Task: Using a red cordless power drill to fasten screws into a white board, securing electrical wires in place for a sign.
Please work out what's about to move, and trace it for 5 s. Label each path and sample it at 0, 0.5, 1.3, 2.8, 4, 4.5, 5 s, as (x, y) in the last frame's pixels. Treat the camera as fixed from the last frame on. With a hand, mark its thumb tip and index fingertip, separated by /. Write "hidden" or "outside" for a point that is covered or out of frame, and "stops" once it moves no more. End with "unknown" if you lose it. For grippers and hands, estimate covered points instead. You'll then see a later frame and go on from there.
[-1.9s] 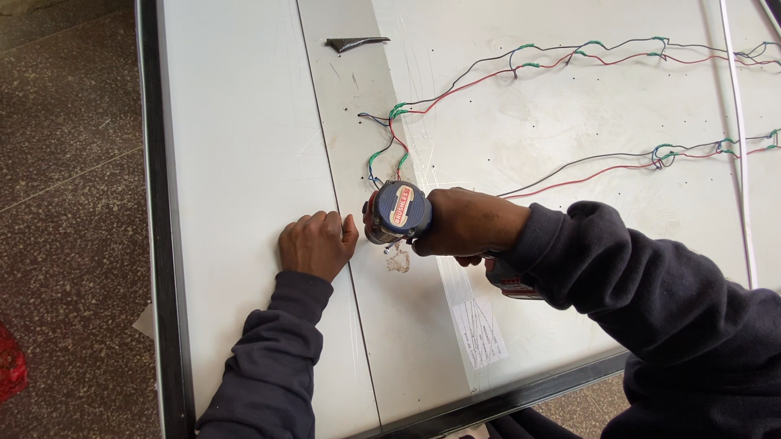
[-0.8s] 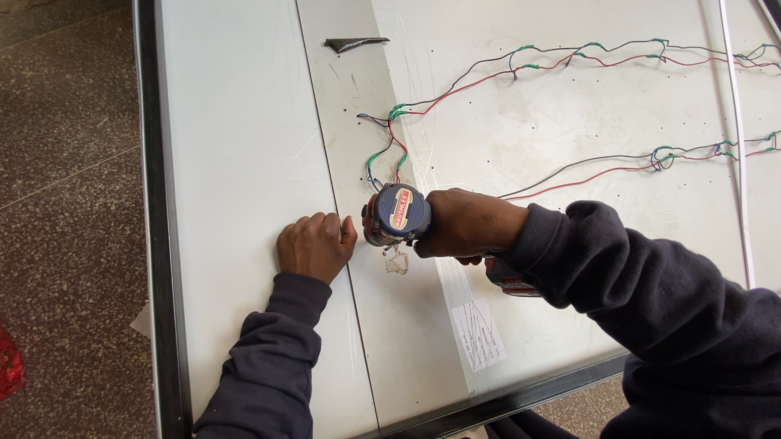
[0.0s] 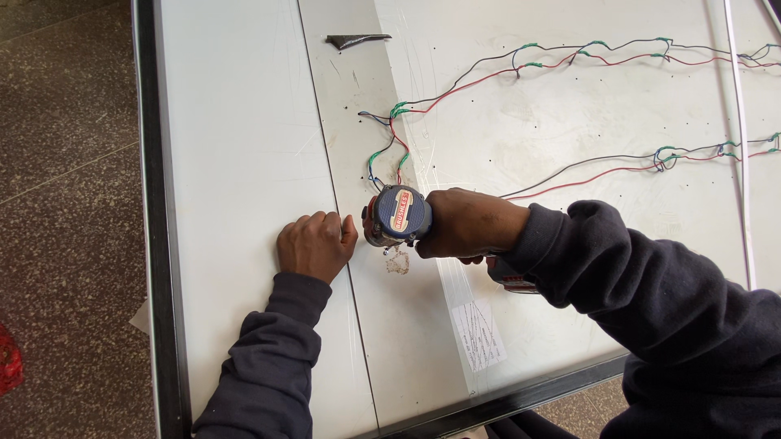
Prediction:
red cordless drill: (399, 216) (399, 217) (399, 219) (388, 223) (539, 265) (502, 280) (489, 279)
left hand: (346, 219)/(333, 237) (347, 220)/(333, 236) (346, 220)/(333, 236) (346, 221)/(332, 240) (331, 223)/(340, 222) (366, 247)/(368, 249) (368, 248)/(373, 245)
right hand: (427, 249)/(439, 251) (427, 247)/(438, 249) (426, 244)/(437, 246) (431, 231)/(429, 225) (506, 289)/(481, 263) (472, 303)/(453, 288) (461, 311)/(438, 295)

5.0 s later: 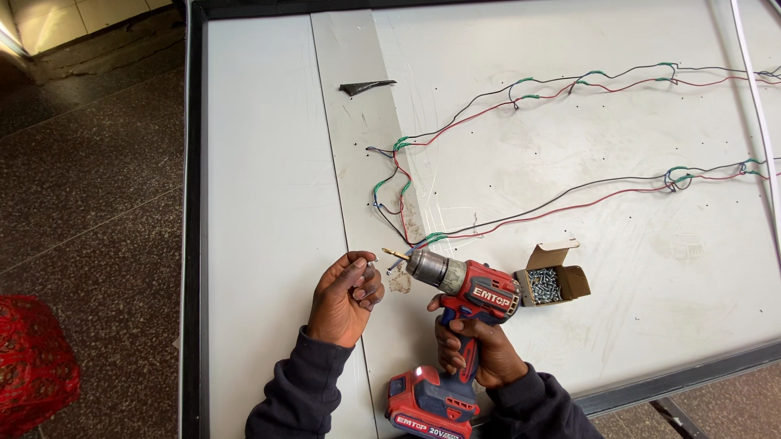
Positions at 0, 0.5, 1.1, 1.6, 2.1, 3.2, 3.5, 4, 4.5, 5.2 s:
red cordless drill: (480, 294) (470, 296) (469, 295) (468, 298) (460, 321) (419, 172) (396, 169) (398, 173) (388, 169) (366, 163)
small silver screw: (371, 262) (368, 257) (371, 257) (370, 259) (355, 263) (349, 187) (342, 194) (350, 195) (354, 196) hidden
left hand: (364, 264)/(370, 262) (363, 255)/(368, 253) (364, 253)/(371, 255) (361, 255)/(367, 260) (349, 255)/(355, 260) (355, 228)/(363, 213) stops
right hand: (452, 324)/(432, 309) (444, 330)/(426, 315) (443, 327)/(426, 314) (440, 332)/(422, 316) (451, 353)/(449, 327) (412, 217)/(429, 236) (404, 210)/(415, 223) (408, 215)/(420, 226) (402, 208)/(416, 218) (388, 200)/(396, 207)

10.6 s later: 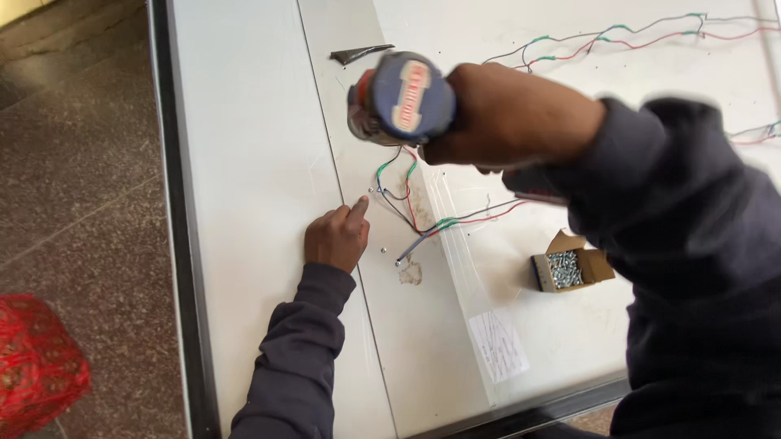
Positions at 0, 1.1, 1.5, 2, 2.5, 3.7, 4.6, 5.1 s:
red cordless drill: (400, 101) (388, 326) (384, 331) (376, 324) (325, 266) (250, 194) (238, 189) (242, 196)
left hand: (353, 220)/(364, 199) (361, 226)/(381, 199) (352, 239)/(376, 214) (337, 242)/(356, 238) (308, 145)/(326, 152) (325, 105)/(342, 125) (297, 98)/(301, 128) (303, 98)/(306, 120)
right hand: (434, 155)/(450, 150) (415, 335)/(414, 307) (414, 329)/(416, 309) (403, 321)/(412, 307) (344, 282)/(358, 270) (237, 182)/(287, 190) (248, 176)/(274, 169) (248, 183)/(279, 178)

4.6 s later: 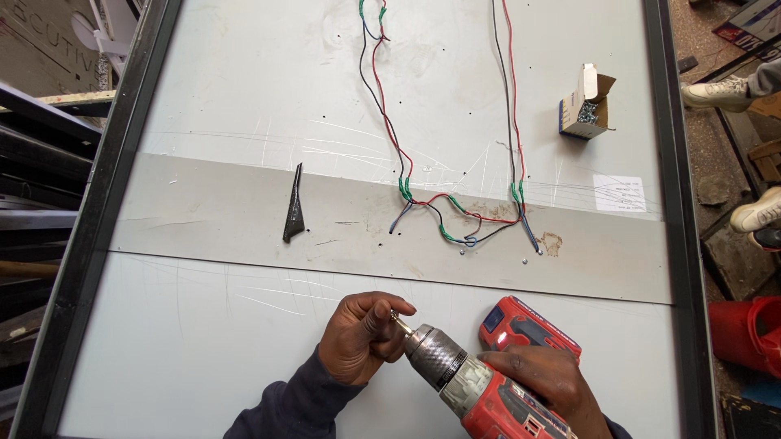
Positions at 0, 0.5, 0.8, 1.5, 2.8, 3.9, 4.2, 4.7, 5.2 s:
red cordless drill: (510, 409) (518, 405) (517, 407) (515, 407) (497, 264) (434, 213) (437, 207) stops
small silver screw: (393, 313) (390, 306) (391, 309) (389, 310) (406, 236) hidden hidden hidden hidden
left hand: (382, 307)/(411, 312) (380, 299)/(406, 304) (383, 299)/(408, 308) (381, 300)/(404, 314) (412, 305)/(416, 273) (412, 307)/(417, 279) stops
right hand: (483, 392)/(475, 358) (495, 395)/(487, 356) (490, 393)/(482, 356) (490, 393)/(481, 359) (479, 294)/(487, 290) (450, 259)/(472, 256) (454, 253)/(483, 254) (462, 253)/(481, 249) (466, 253)/(484, 250)

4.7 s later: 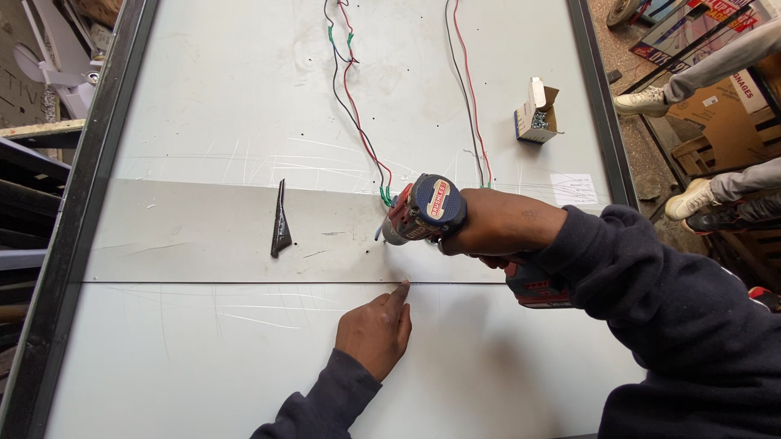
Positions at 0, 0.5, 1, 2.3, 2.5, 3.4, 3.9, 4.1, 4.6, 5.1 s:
red cordless drill: (426, 209) (426, 208) (425, 211) (420, 211) (416, 219) (411, 227) (447, 209) (476, 230) (497, 282) (452, 277)
left hand: (404, 310)/(406, 282) (405, 311)/(407, 282) (405, 310)/(407, 282) (405, 310)/(405, 292) (405, 311)/(405, 293) (406, 310)/(406, 293) (395, 307)/(405, 282) (369, 291)/(385, 272) (352, 259)/(365, 259) (344, 266)/(362, 255)
right hand: (449, 248)/(467, 242) (453, 247)/(469, 243) (453, 248)/(470, 244) (450, 246)/(463, 236) (452, 245)/(465, 238) (448, 242)/(461, 229) (464, 246)/(471, 250) (465, 267)/(442, 224) (473, 319)/(453, 318) (442, 316)/(423, 322)

